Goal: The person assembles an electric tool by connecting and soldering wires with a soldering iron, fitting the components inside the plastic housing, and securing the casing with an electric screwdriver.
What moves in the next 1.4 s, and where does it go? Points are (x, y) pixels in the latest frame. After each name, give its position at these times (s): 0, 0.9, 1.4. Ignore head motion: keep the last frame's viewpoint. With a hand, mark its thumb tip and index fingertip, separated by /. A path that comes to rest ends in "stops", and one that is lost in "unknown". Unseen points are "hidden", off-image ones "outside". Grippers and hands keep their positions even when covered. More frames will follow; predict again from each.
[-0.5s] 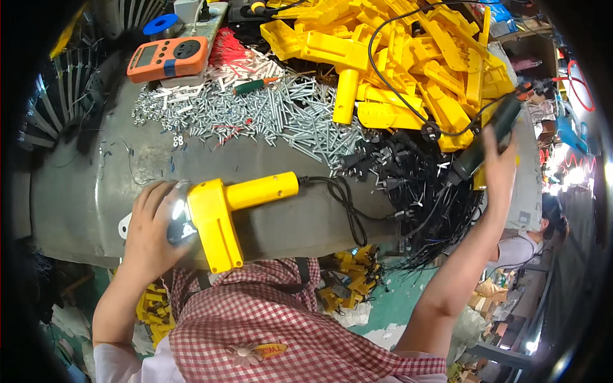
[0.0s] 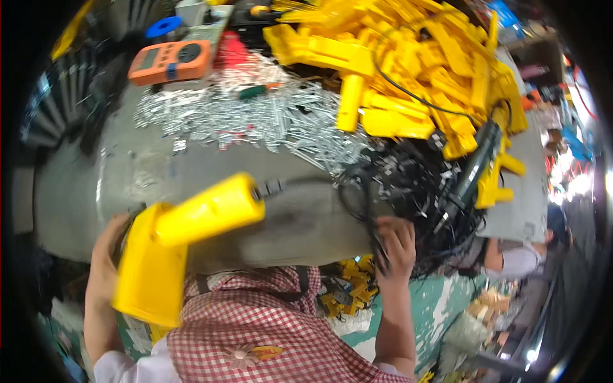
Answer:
yellow electric tool with metal plate and black cord: (158, 251) (93, 206) (93, 206)
left hand: (152, 255)/(141, 211) (151, 303)/(148, 290) (164, 280)/(162, 263)
right hand: (379, 239)/(377, 224) (221, 29)/(207, 21) (166, 274)/(158, 264)

